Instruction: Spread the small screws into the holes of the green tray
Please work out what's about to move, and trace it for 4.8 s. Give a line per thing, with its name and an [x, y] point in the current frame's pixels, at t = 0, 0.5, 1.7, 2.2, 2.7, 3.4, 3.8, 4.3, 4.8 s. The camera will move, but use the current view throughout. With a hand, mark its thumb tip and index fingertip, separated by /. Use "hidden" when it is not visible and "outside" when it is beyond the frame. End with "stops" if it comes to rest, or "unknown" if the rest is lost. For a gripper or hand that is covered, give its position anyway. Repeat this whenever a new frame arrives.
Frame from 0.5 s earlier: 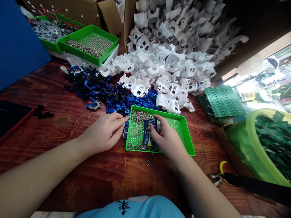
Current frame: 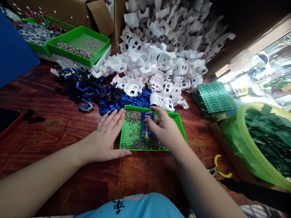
blue printed card: [147, 125] [146, 119] [176, 129] [164, 128] [165, 140] [161, 141] [164, 123] [160, 138] [173, 128]
pile of small metal screws: [144, 140] [145, 138] [152, 133] [154, 134] [153, 135] [152, 132] [154, 134] [152, 132] [157, 132]
left hand: [128, 151]/[127, 115] [128, 150]/[129, 117] [122, 151]/[125, 121] [120, 136]/[125, 121] [120, 134]/[126, 120] [120, 132]/[125, 120] [121, 132]/[126, 121] [117, 127]/[123, 113] [108, 120]/[116, 105]
right hand: [147, 119]/[149, 109] [146, 114]/[147, 107] [176, 125]/[174, 122] [175, 132]/[163, 128] [169, 140]/[165, 141] [169, 142]/[160, 140] [165, 123]/[162, 122] [163, 141]/[156, 136] [173, 126]/[173, 126]

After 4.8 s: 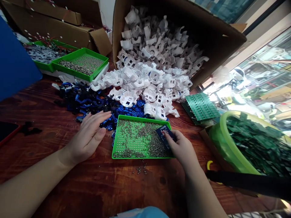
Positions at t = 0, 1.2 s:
blue printed card: [165, 136] [156, 146]
pile of small metal screws: [151, 140] [144, 141]
left hand: [105, 130]/[113, 116] [107, 129]/[114, 122]
right hand: [165, 133]/[165, 134] [165, 147]/[157, 147]

